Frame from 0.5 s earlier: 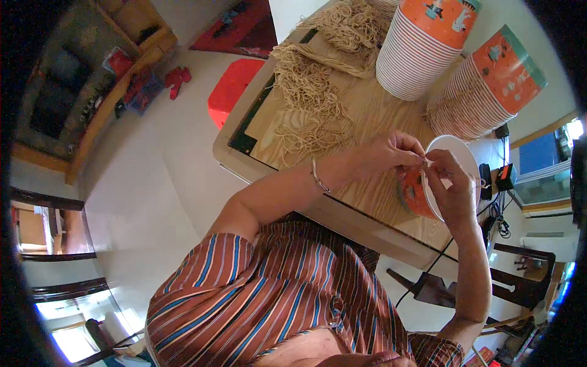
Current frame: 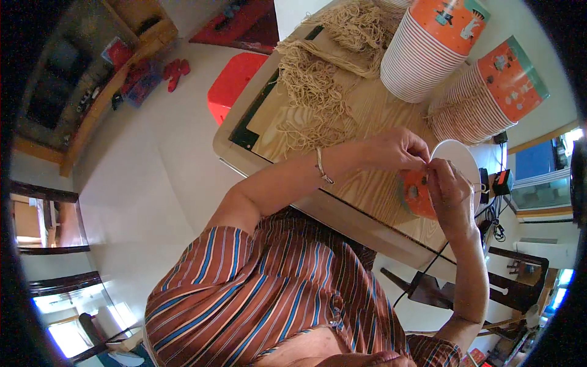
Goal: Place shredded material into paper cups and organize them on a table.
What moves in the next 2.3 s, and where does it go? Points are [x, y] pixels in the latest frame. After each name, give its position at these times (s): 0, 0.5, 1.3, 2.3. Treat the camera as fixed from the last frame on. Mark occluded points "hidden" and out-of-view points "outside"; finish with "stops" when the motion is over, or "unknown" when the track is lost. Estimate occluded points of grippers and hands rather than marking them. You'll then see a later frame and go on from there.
orange printed paper cup: [437, 183] [435, 192] stops

